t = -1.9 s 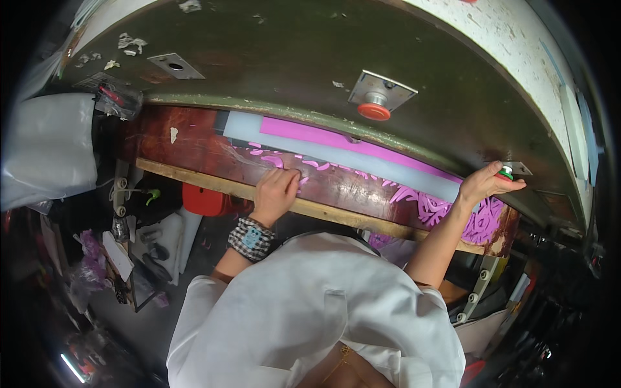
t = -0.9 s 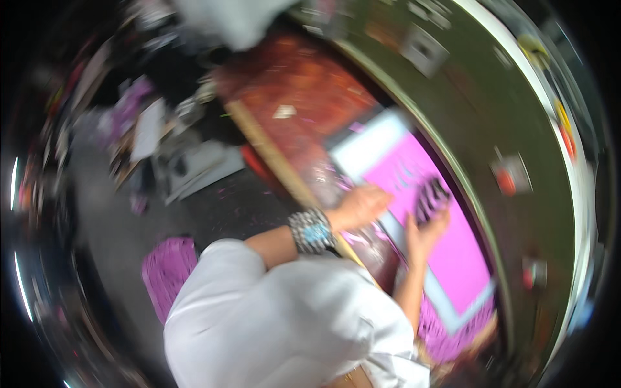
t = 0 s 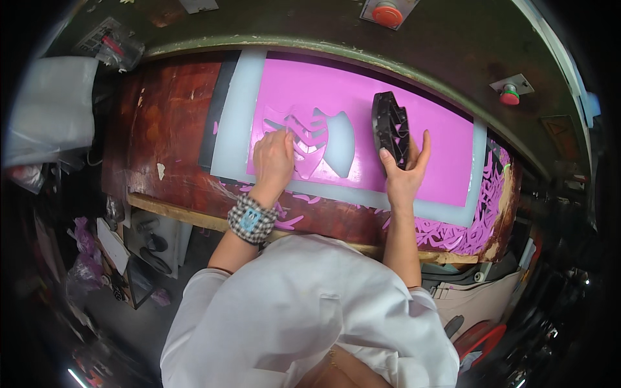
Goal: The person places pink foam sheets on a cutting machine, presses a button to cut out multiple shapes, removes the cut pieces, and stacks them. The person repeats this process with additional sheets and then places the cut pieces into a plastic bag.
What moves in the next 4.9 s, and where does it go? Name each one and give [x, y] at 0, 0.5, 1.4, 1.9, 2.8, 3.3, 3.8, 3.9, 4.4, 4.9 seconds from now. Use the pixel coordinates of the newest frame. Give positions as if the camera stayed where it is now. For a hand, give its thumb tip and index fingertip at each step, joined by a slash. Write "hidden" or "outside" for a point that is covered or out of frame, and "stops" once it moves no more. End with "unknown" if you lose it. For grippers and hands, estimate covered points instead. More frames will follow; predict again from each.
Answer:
black metal cutting die: [391, 132] [379, 140] [379, 140] [379, 140] [366, 197] [353, 196] [353, 196] [353, 196] [353, 196] [352, 246]
red-brown wooden sliding table: [310, 170] [339, 195] [389, 234] [329, 238] [296, 229] [297, 249] [301, 260] [301, 258] [293, 269] [292, 273]
left hand: [295, 134]/[291, 130] [282, 149]/[281, 134] [274, 222]/[272, 219] [274, 237]/[274, 233] [286, 210]/[286, 206] [282, 264]/[282, 262] [275, 254]/[272, 252] [275, 254]/[271, 253] [273, 275]/[271, 274] [315, 275]/[313, 271]
right hand: [380, 151]/[420, 132] [456, 148]/[488, 156] [338, 235]/[342, 232] [337, 213]/[364, 196] [351, 221]/[392, 209] [457, 221]/[485, 235] [405, 262]/[435, 264] [359, 263]/[376, 255] [349, 259]/[371, 253] [340, 278]/[374, 263]

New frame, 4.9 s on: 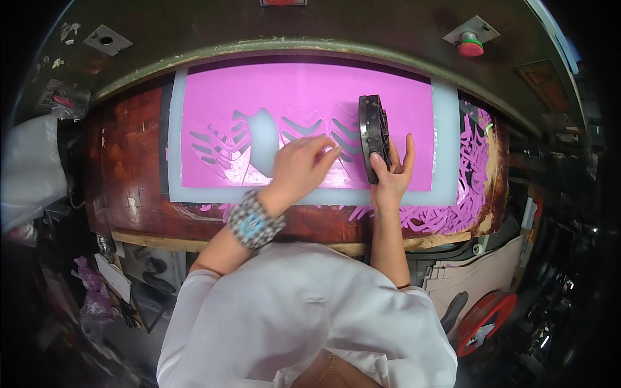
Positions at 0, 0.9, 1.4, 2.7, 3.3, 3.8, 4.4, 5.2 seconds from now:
black metal cutting die: [375, 137] [398, 97] [398, 97] [398, 97] [398, 97] [398, 97] [422, 90] [416, 110]
pink foam sheet: [309, 124] [309, 124] [309, 124] [309, 124] [309, 124] [309, 124] [280, 86] [276, 95]
red plastic stool: [188, 193] [188, 193] [188, 193] [128, 240] [128, 225] hidden hidden hidden
red-brown wooden sliding table: [296, 170] [296, 170] [305, 124] [280, 137] stops
left hand: [334, 154]/[330, 149] [314, 95]/[314, 95] [284, 117]/[282, 115] [146, 252]/[147, 252] [150, 228]/[149, 228] [226, 142]/[228, 122] [258, 153]/[246, 116] [310, 117]/[318, 73]
right hand: [370, 155]/[407, 135] [417, 106]/[444, 103] [445, 29]/[493, 53] [213, 126]/[215, 100] [204, 180]/[210, 149] [351, 121]/[397, 102] [418, 101]/[448, 100] [364, 141]/[380, 122]

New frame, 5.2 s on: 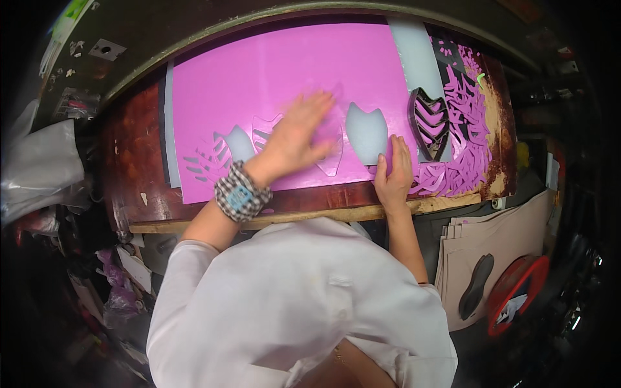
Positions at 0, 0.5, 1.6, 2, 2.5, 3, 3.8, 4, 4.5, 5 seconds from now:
black metal cutting die: [429, 123] [429, 123] [429, 123] [430, 117] [450, 157] [486, 195] [204, 127] stops
pink foam sheet: [291, 107] [287, 106] [287, 106] [285, 111] [297, 129] [267, 136] [267, 136] [267, 136] [256, 127] [200, 117]
stack of pink foam cutouts: [328, 112] [289, 138] [147, 164] [134, 142] stops
red-brown wooden sliding table: [301, 141] [301, 141] [301, 141] [301, 141] [301, 141] [301, 141] [301, 141] [301, 141] [255, 136] [193, 123]
left hand: [331, 141]/[335, 100] [281, 168]/[288, 140] [145, 173]/[127, 169] [258, 190]/[257, 166] [259, 226]/[273, 207] [209, 195]/[205, 179] [190, 146]/[174, 132] [188, 146]/[176, 132] [205, 145]/[205, 149] [183, 127]/[182, 132]
right hand: [382, 155]/[395, 136] [376, 158]/[389, 136] [388, 157]/[398, 137] [419, 133]/[452, 114] [471, 164]/[446, 148] [477, 197]/[487, 192] [205, 149]/[207, 109] [232, 128]/[252, 88] [352, 25]/[367, 15] [249, 69]/[255, 56]

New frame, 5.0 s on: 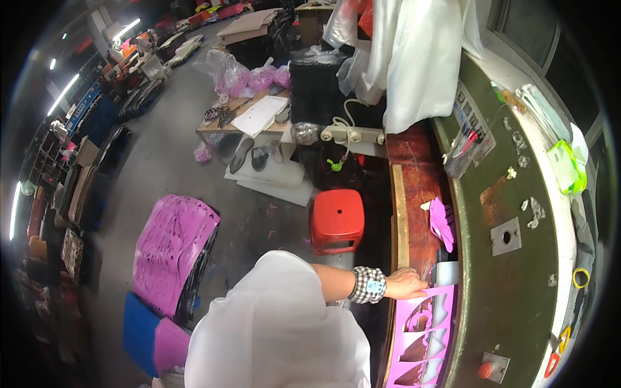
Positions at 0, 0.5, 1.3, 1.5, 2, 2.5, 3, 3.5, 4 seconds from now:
black metal cutting die: outside outside [478, 319] [468, 329] [449, 334] [449, 334] [449, 334] [457, 326] [465, 349]
pink foam sheet: [419, 339] [423, 354] [468, 347] [468, 347] [435, 362] [398, 360] [399, 357] [439, 348] [439, 348]
red-brown wooden sliding table: [419, 272] [411, 309] [443, 303] [443, 303] [420, 336] [391, 335] [394, 330] [427, 314] [427, 314]
left hand: [420, 301]/[415, 294] [411, 281]/[419, 273] [446, 298]/[455, 294] [442, 298]/[454, 295] [440, 284]/[445, 280] [407, 287]/[402, 281] [396, 279]/[393, 275] [435, 294]/[444, 290] [454, 323]/[455, 318]
right hand: outside [435, 383]/[446, 381] [461, 327]/[476, 334] [448, 330]/[475, 340] outside outside outside [437, 325]/[467, 338] [456, 356]/[465, 363]

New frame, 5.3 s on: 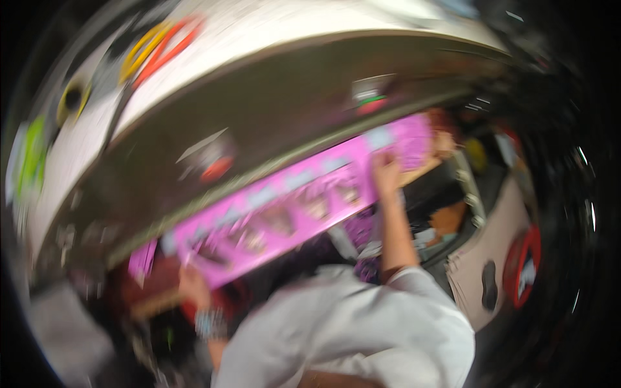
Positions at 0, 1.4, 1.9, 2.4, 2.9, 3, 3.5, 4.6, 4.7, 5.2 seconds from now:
black metal cutting die: hidden [248, 156] [279, 136] [254, 136] [254, 136] [254, 136] [254, 136] [280, 156] [292, 145] [296, 157]
pink foam sheet: [281, 213] [241, 169] [241, 169] [238, 194] [233, 177] [233, 177] [254, 165] [258, 185] stops
red-brown wooden sliding table: [281, 218] [234, 189] [234, 189] [241, 207] [285, 161] [285, 161] [304, 150] [292, 186] stops
left hand: [186, 263]/[186, 261] [216, 171]/[217, 172] [219, 181]/[207, 172] [165, 232]/[160, 230] [155, 194]/[152, 197] [157, 195]/[154, 198] [178, 194]/[176, 194] [260, 169]/[260, 174] [253, 171]/[250, 174] [193, 212]/[187, 202]
right hand: [378, 148]/[389, 145] [247, 168]/[263, 133] [273, 157]/[293, 120] [285, 90]/[321, 72] [263, 89]/[295, 68] [294, 120]/[319, 107] [325, 148]/[328, 151] [282, 171]/[299, 157] [293, 163]/[311, 147] [295, 176]/[313, 147]

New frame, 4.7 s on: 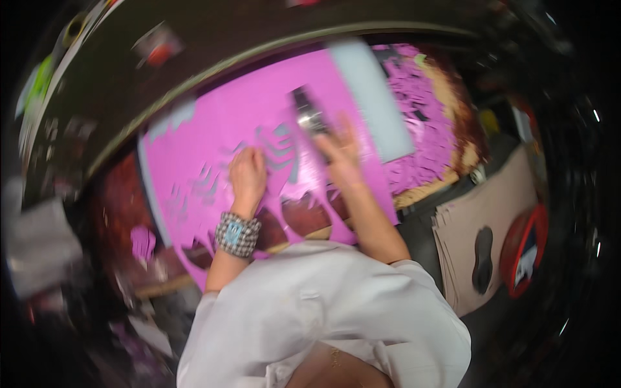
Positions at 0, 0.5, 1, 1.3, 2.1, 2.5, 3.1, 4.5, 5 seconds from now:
black metal cutting die: [311, 118] [318, 134] [316, 107] [316, 107] [316, 107] [339, 137] [395, 151] [390, 168] [390, 168]
pink foam sheet: [267, 160] [267, 160] [266, 181] [263, 169] [261, 169] [271, 184] stops
stack of pink foam cutouts: hidden hidden hidden hidden hidden hidden [304, 195] [226, 218] [194, 252]
red-brown wooden sliding table: [281, 175] [281, 175] [264, 188] [259, 171] [276, 171] [270, 183] stops
left hand: [259, 154]/[255, 156] [191, 217]/[179, 206] [178, 226]/[175, 227] [166, 202]/[164, 204] [160, 237]/[168, 236] [257, 184]/[252, 172] [285, 186]/[279, 185] [251, 243]/[243, 223] [216, 262]/[199, 247]
right hand: [315, 144]/[335, 115] [316, 156]/[340, 118] [334, 34]/[390, 25] [332, 46]/[381, 28] [349, 132]/[369, 108] [337, 152]/[368, 118] [387, 167]/[418, 138] [321, 217]/[326, 199] [324, 213]/[328, 195]

